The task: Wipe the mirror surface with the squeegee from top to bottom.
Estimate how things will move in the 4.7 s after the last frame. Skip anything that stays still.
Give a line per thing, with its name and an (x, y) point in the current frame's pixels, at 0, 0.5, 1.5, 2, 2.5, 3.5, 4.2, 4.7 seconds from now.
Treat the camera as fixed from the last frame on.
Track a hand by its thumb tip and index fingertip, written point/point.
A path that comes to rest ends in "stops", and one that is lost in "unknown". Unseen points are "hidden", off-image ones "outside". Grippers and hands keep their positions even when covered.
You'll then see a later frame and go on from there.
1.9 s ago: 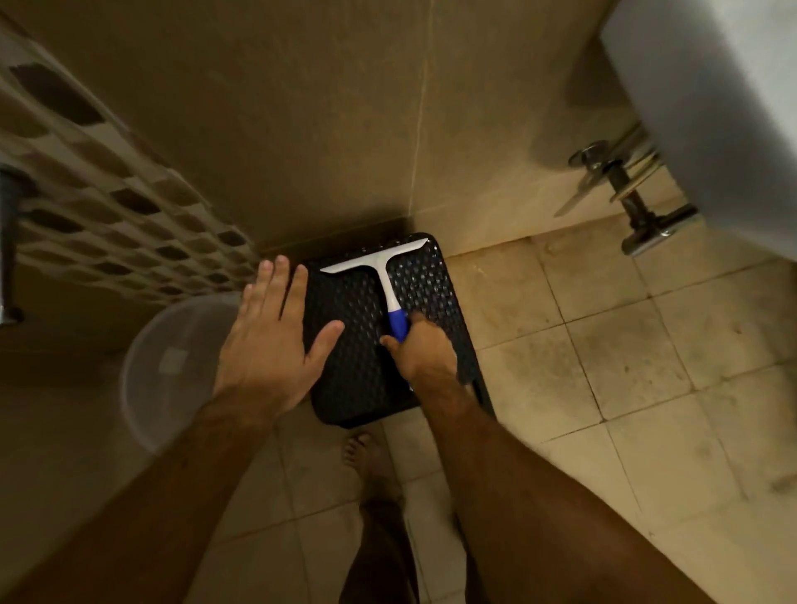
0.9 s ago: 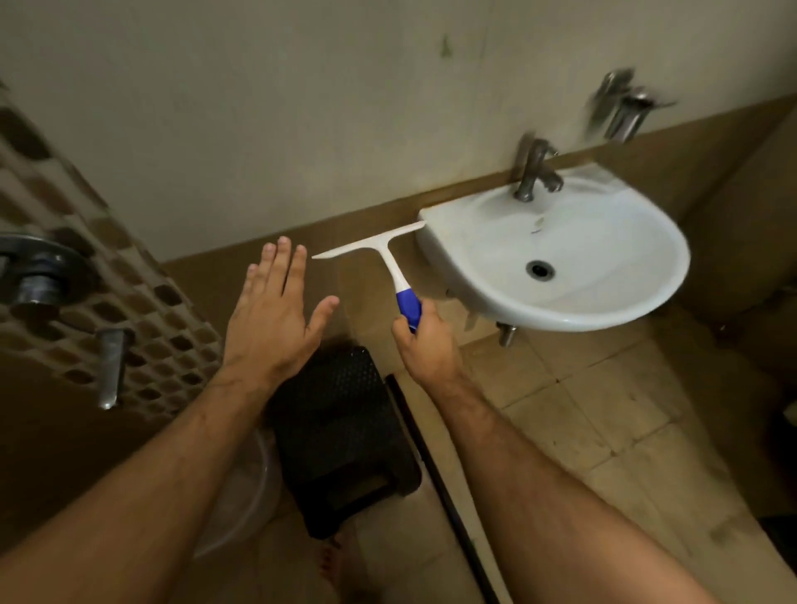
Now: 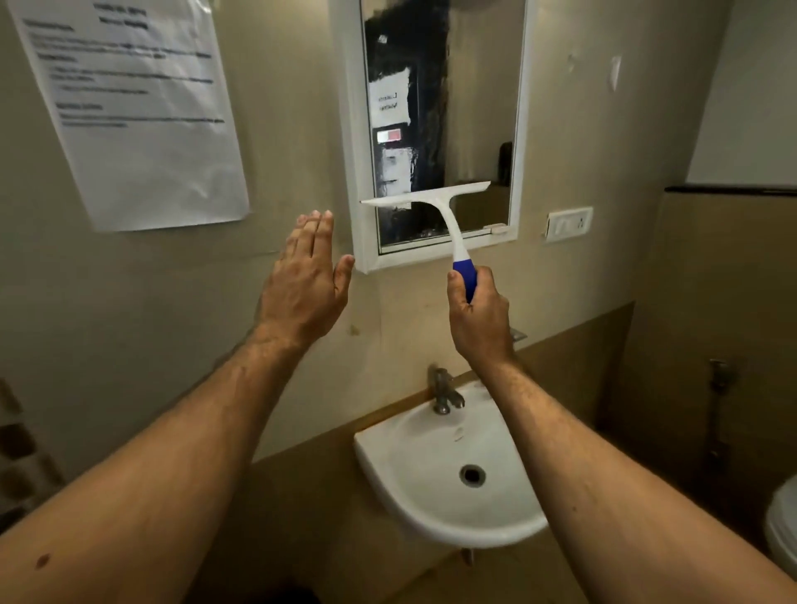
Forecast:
white squeegee with blue handle: (460, 249) (469, 163) (458, 51) (453, 48) (453, 39) (455, 11) (448, 86) (449, 91)
left hand: (348, 252)/(326, 211) (369, 132)/(349, 99) (366, 53)/(342, 24) (361, 44)/(343, 22) (357, 45)/(337, 21) stops
right hand: (453, 272)/(457, 278) (466, 178)/(470, 173) (457, 60)/(453, 63) (457, 56)/(447, 65) (457, 47)/(447, 54) (461, 20)/(453, 24) (456, 94)/(450, 92) (457, 95)/(448, 97)

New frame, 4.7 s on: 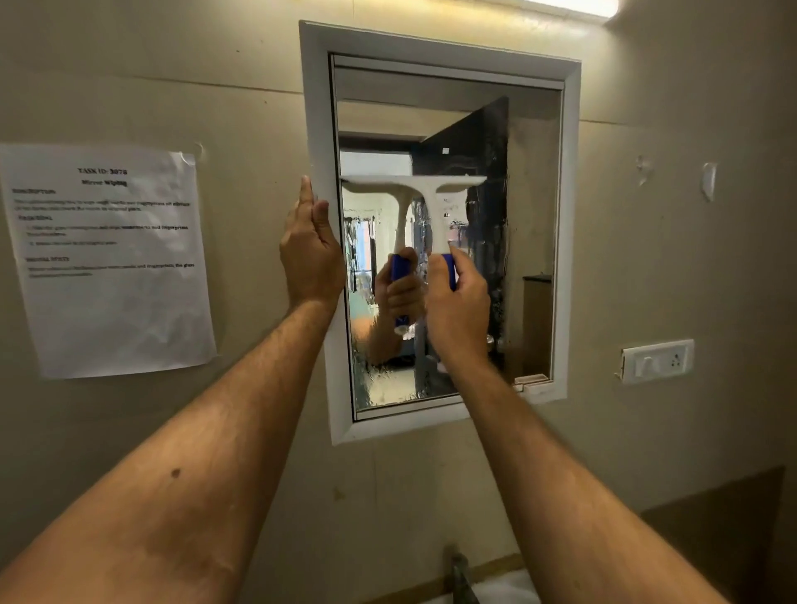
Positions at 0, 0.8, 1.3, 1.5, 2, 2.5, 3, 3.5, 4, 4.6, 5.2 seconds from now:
white squeegee with blue handle: (440, 242) (448, 309) (444, 335) (447, 292) (445, 346) (442, 363) (461, 380) (445, 327) (455, 305) (448, 325) (448, 351)
right hand: (439, 252)/(434, 251) (442, 326)/(434, 335) (439, 350)/(431, 351) (443, 305)/(435, 308) (437, 362)/(427, 368) (438, 381)/(423, 394) (453, 398)/(445, 414) (449, 341)/(432, 363) (457, 319)/(438, 338) (450, 339)/(434, 362) (450, 367)/(435, 387)

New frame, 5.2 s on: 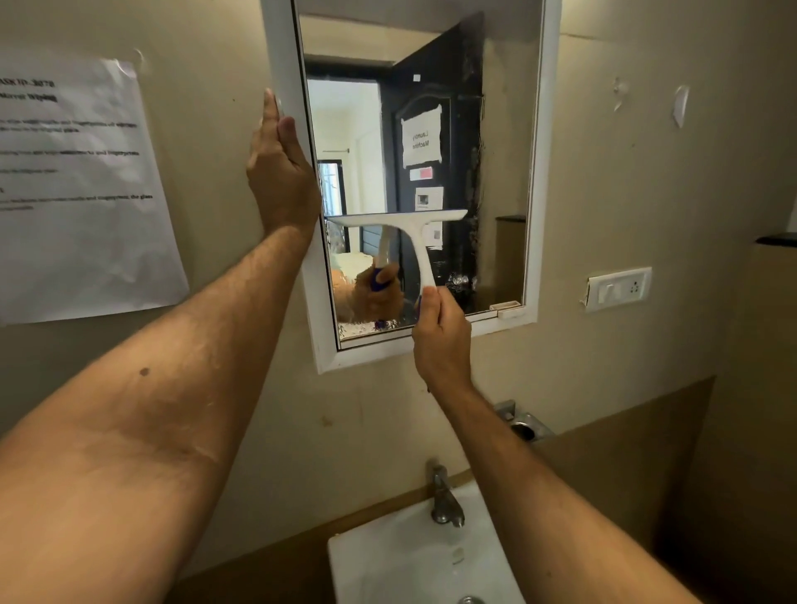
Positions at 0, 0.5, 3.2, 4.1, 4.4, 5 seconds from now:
white squeegee with blue handle: (426, 274) (424, 271) (428, 366) (433, 297) (429, 356) (426, 365)
left hand: (282, 121)/(263, 98) (284, 123)/(263, 100) (278, 124)/(256, 99) (308, 162)/(290, 124) (300, 161)/(287, 121) (304, 170)/(286, 126)
right hand: (428, 289)/(414, 310) (426, 288)/(412, 307) (431, 384)/(420, 402) (435, 314)/(421, 333) (433, 374)/(421, 393) (430, 385)/(420, 402)

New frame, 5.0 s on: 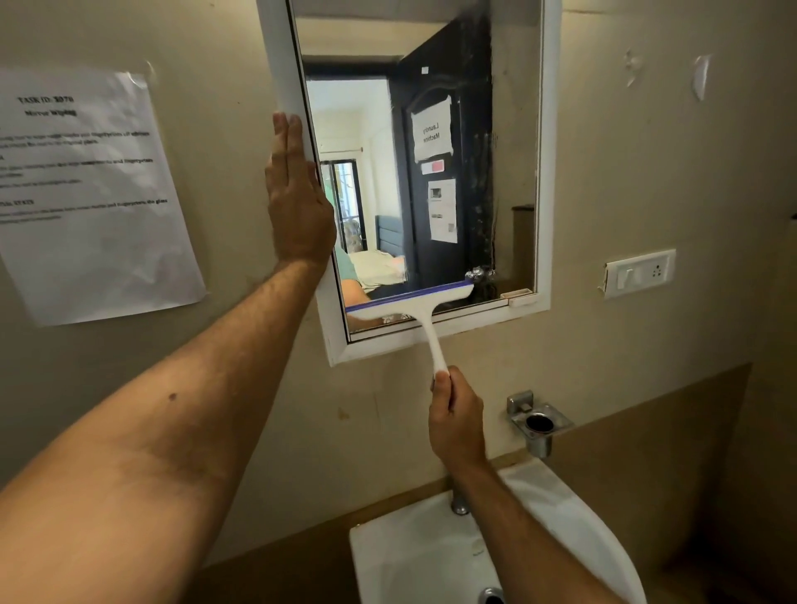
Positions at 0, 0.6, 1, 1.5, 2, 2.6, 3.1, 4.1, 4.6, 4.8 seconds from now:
white squeegee with blue handle: (436, 351) (435, 361) (433, 344) (428, 235) (421, 79) (471, 70) (480, 30) (486, 88) (492, 127) (500, 126)
left hand: (306, 162)/(286, 119) (296, 157)/(281, 114) (306, 168)/(293, 121) (301, 136)/(289, 93) (289, 92)/(273, 21) (304, 64)/(283, 19) (303, 72)/(280, 30) (303, 63)/(283, 23) (298, 72)/(279, 31) (303, 67)/(284, 26)
right hand: (441, 371)/(431, 389) (440, 376)/(431, 395) (436, 361)/(423, 377) (432, 249)/(417, 272) (425, 88)/(402, 118) (475, 80)/(457, 82) (492, 58)/(467, 62) (502, 106)/(495, 96) (507, 145)/(501, 137) (513, 142)/(508, 134)

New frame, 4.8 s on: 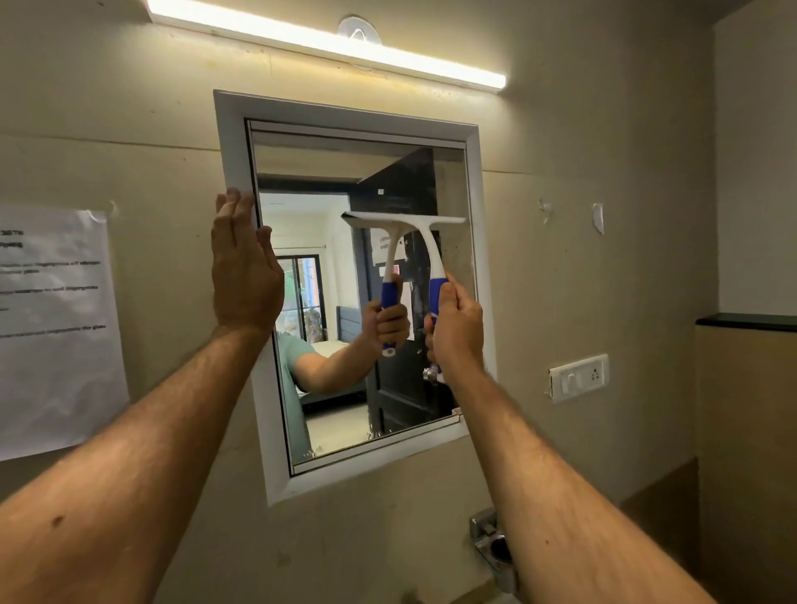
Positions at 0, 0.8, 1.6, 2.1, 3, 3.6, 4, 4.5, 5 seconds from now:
white squeegee with blue handle: (437, 268) (440, 333) (422, 289) (416, 301) (414, 388) (397, 355) (402, 399) (392, 411) (385, 430)
left hand: (259, 223)/(244, 191) (262, 229)/(245, 195) (260, 225)/(244, 193) (258, 226)/(245, 192) (246, 231)/(241, 192) (234, 270)/(230, 256) (238, 277)/(231, 261) stops
right hand: (448, 283)/(445, 273) (452, 351)/(448, 338) (429, 299)/(420, 298) (425, 311)/(417, 308) (416, 402)/(401, 411) (402, 368)/(385, 382) (407, 417)/(392, 429) (394, 430)/(379, 444) (392, 453)/(380, 475)

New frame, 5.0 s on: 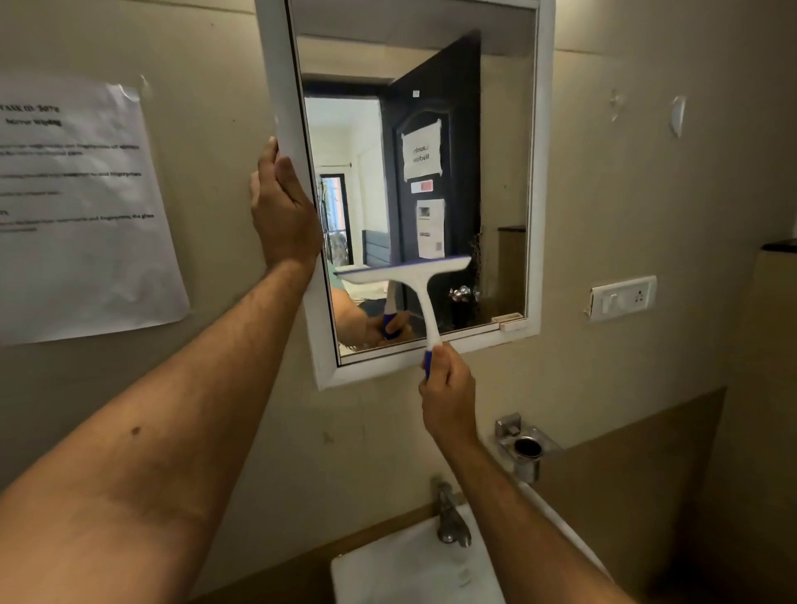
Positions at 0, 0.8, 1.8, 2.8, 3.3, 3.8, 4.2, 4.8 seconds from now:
white squeegee with blue handle: (431, 326) (430, 336) (431, 357) (429, 379) (432, 384) (432, 393) (448, 366) (471, 311)
left hand: (279, 163)/(271, 147) (278, 159)/(268, 141) (307, 234)/(281, 204) (303, 275)/(284, 247) (302, 272)/(283, 243) (300, 276)/(281, 246) (300, 273)/(284, 246) (296, 211)/(282, 203)
right hand: (438, 347)/(424, 368) (436, 358)/(422, 378) (437, 377)/(423, 397) (436, 398)/(424, 418) (441, 404)/(429, 425) (440, 413)/(429, 435) (455, 384)/(442, 404) (479, 327)/(461, 344)

